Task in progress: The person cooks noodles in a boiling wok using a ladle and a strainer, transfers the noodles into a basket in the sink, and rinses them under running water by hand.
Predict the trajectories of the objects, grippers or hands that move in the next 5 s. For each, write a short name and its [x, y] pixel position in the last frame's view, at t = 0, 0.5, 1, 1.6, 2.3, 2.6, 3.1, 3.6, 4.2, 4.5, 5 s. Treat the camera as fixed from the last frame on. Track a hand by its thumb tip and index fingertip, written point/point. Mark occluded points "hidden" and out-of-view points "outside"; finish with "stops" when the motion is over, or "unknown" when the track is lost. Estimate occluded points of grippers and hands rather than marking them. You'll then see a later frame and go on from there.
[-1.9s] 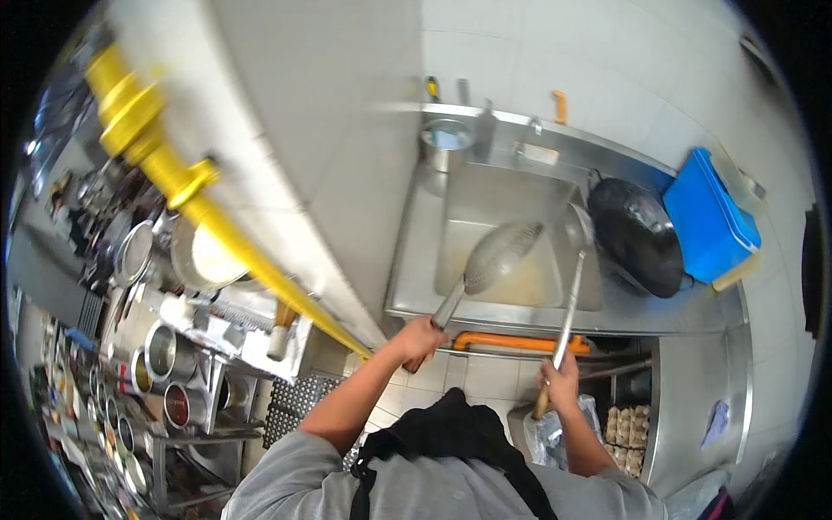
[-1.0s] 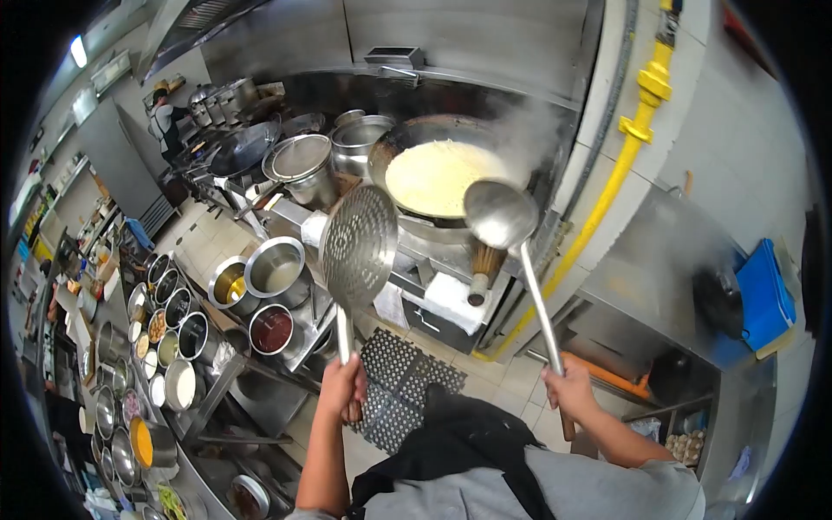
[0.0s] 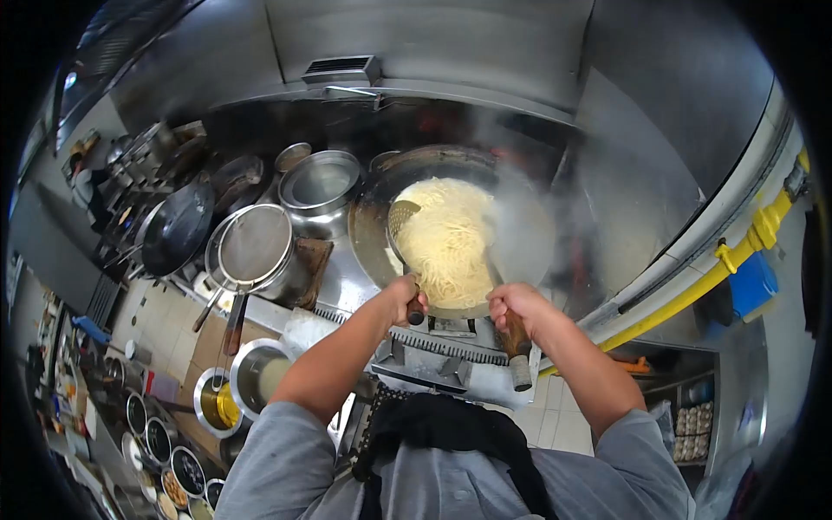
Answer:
perforated metal strainer with wooden handle: [399, 243] [389, 255] [406, 250] [397, 260] [411, 259] [413, 261] [411, 250] [403, 280] [396, 284] stops
long metal ladle with wooden handle: [495, 276] [485, 228] [466, 249] [511, 291] [434, 260] [466, 230] [463, 182] [484, 197] [527, 227] [553, 315] [493, 331]
large bunch of yellow noodles: [449, 250] [429, 250] [431, 239] [433, 246] [421, 241] [427, 238] [422, 231] [427, 255] [410, 253] [413, 253] [409, 246]
left hand: [413, 273]/[422, 289] [395, 273]/[400, 286] [403, 273]/[406, 283] [392, 273]/[390, 282] [424, 273]/[424, 280] [420, 274]/[424, 282] [429, 273]/[422, 282] [412, 326]/[404, 325] [395, 338]/[396, 333] stops
right hand: [488, 295]/[499, 297] [491, 264]/[496, 258] [489, 296]/[494, 283] [513, 314]/[523, 312] [449, 308]/[457, 302] [493, 271]/[498, 267] [500, 178]/[499, 179] [521, 185]/[521, 188] [538, 253]/[547, 258] [587, 341]/[578, 353] [546, 337]/[523, 362]

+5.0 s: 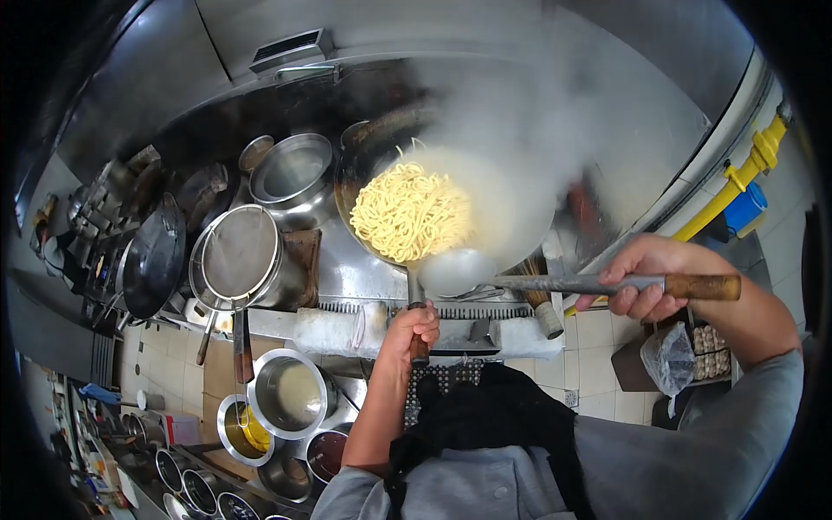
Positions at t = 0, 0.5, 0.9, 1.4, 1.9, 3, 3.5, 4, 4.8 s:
perforated metal strainer with wooden handle: [412, 257] [417, 253] [420, 254] [419, 260] [429, 257] [429, 259] [432, 250] [445, 209] [448, 236]
long metal ladle with wooden handle: [553, 282] [551, 248] [523, 263] [522, 232] [511, 228] [506, 167] [593, 278] [528, 249] [540, 197]
large bunch of yellow noodles: [410, 212] [414, 210] [421, 210] [422, 212] [435, 213] [431, 218] [433, 213] [453, 167] [460, 196]
left hand: [429, 313]/[428, 306] [429, 314]/[428, 303] [430, 320]/[429, 308] [430, 325]/[430, 315] [438, 314]/[436, 308] [437, 314]/[440, 305] [441, 298]/[441, 292] [445, 268]/[447, 261] [453, 286]/[452, 283]
right hand: [610, 277]/[592, 309] [588, 233]/[590, 259] [528, 282]/[530, 286] [540, 249]/[533, 254] [524, 269]/[525, 267] [542, 192]/[531, 181] [632, 295]/[622, 304] [547, 260]/[539, 267] [556, 219]/[554, 226]

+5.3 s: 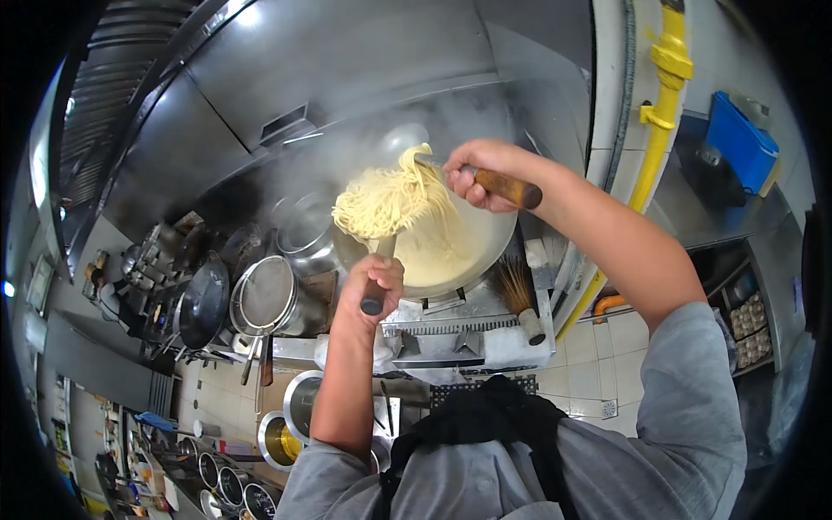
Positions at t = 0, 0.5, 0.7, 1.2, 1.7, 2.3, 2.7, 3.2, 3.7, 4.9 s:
perforated metal strainer with wooden handle: [387, 234] [358, 272] [362, 335] [586, 510] [738, 475] [794, 277] [768, 136] [700, 145] [632, 210] [655, 161]
long metal ladle with wooden handle: [438, 166] [471, 197] [544, 306] hidden hidden hidden hidden [738, 153] [672, 213] [706, 163]
large bunch of yellow noodles: [393, 203] [384, 225] [398, 293] [645, 508] hidden hidden [783, 145] [707, 132] [655, 208] [652, 221]
left hand: [385, 259]/[378, 264] [351, 297]/[343, 298] [346, 359]/[344, 355] outside/[547, 515] [720, 490]/[713, 488] [791, 287]/[785, 284] [767, 138]/[762, 138] [703, 165]/[701, 165] [641, 235]/[636, 238] [661, 211]/[651, 202]
right hand: [445, 168]/[457, 170] [478, 182]/[502, 190] [571, 293]/[579, 309] unknown

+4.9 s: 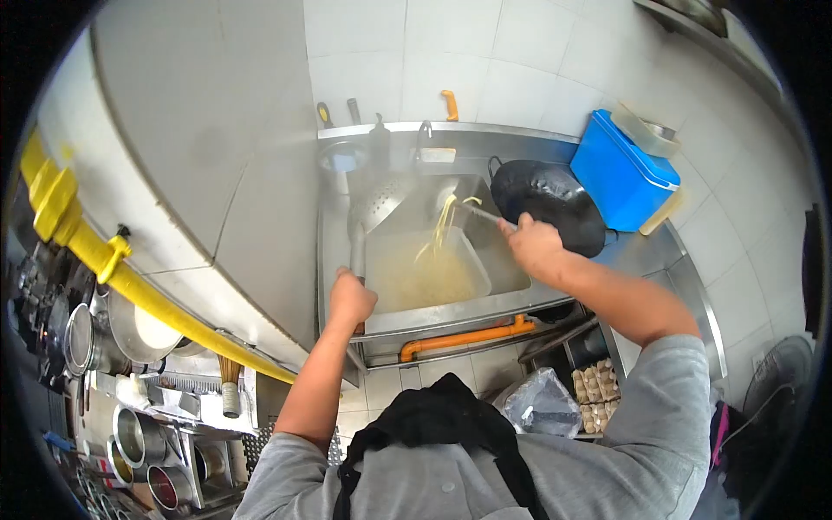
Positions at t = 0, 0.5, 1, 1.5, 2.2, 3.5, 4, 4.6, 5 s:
perforated metal strainer with wooden handle: [372, 218] [339, 279] [352, 376] [341, 436] [375, 361] [141, 499] [84, 411] [71, 337] [91, 289]
long metal ladle with wooden handle: [482, 213] [475, 202] [464, 275] [474, 280] [497, 124] [233, 459] [148, 280] [132, 299] [137, 274]
left hand: [365, 294]/[351, 281] [345, 379]/[327, 366] [370, 471]/[350, 461] [370, 515]/[354, 509] [382, 459]/[367, 451] outside [120, 477]/[117, 466] [90, 392]/[89, 389] [96, 316]/[100, 330]
right hand: [521, 242]/[506, 220] [509, 229]/[500, 211] [469, 287]/[474, 297] [483, 293]/[488, 297] [528, 168]/[528, 150] outside/[301, 515] [155, 296]/[160, 293] [148, 314]/[146, 297] [148, 297]/[152, 275]

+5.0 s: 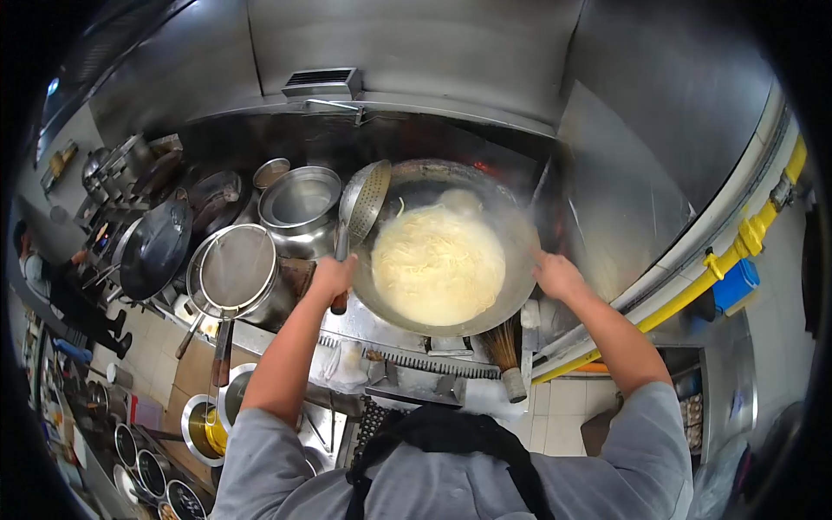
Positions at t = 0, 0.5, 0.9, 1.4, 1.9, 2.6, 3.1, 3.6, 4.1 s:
perforated metal strainer with wooden handle: [359, 217] [372, 249] [399, 284] [388, 273] [383, 244] [422, 298] [426, 292] [411, 294] [406, 288]
long metal ladle with wooden handle: [501, 237] [505, 319] [466, 320] [468, 223] [479, 223] [522, 299] [491, 306] [466, 228] [517, 280]
smaller bunch of yellow noodles: [432, 257] [431, 271] [427, 274] [420, 263] [421, 262] [447, 285] [439, 282] [431, 282] [422, 276]
left hand: [355, 256]/[348, 276] [369, 286]/[362, 298] [403, 307]/[398, 321] [382, 303]/[382, 311] [372, 279]/[371, 289] [422, 323]/[415, 334] [419, 317]/[421, 329] [388, 310]/[399, 322] [386, 306]/[384, 314]
right hand: [538, 270]/[535, 248] [510, 348]/[509, 343] [475, 358]/[471, 338] [502, 256]/[493, 236] [513, 241]/[498, 228] [544, 338]/[543, 323] [516, 356]/[516, 320] [510, 242]/[489, 232] [547, 307]/[541, 295]

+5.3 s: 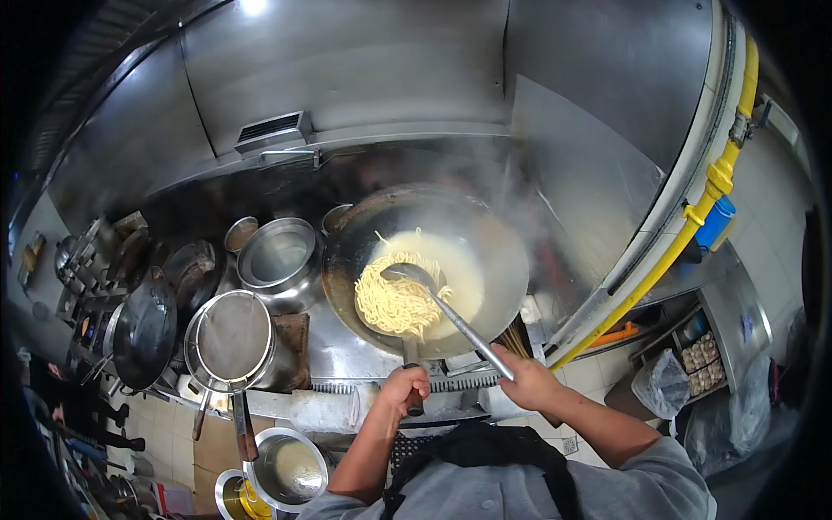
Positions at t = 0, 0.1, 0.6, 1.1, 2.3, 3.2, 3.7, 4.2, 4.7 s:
perforated metal strainer with wooden handle: [407, 330] [405, 328] [411, 286] [413, 220] [670, 447] [677, 256] [617, 255] [653, 258] [650, 374]
long metal ladle with wooden handle: [462, 325] [464, 314] [540, 266] [511, 353] [694, 471] [708, 276] [658, 263] [684, 283] [670, 406]
smaller bunch of yellow noodles: [397, 299] [395, 295] [418, 249] [431, 181] [716, 432] [700, 241] [646, 264] [664, 270] hidden
left hand: [425, 374]/[423, 371] [427, 375]/[423, 372] [416, 336]/[409, 338] [407, 262]/[400, 258] [645, 499]/[644, 488] [671, 280]/[671, 280] [617, 276]/[611, 276] [649, 305]/[641, 300] [610, 449]/[600, 433]
right hand: [504, 382]/[498, 347] [508, 369]/[500, 334] [553, 314]/[552, 282] [537, 373]/[540, 375] [699, 485]/[699, 485] [709, 283]/[713, 287] [662, 278]/[659, 278] [683, 298]/[682, 299] [668, 425]/[671, 423]

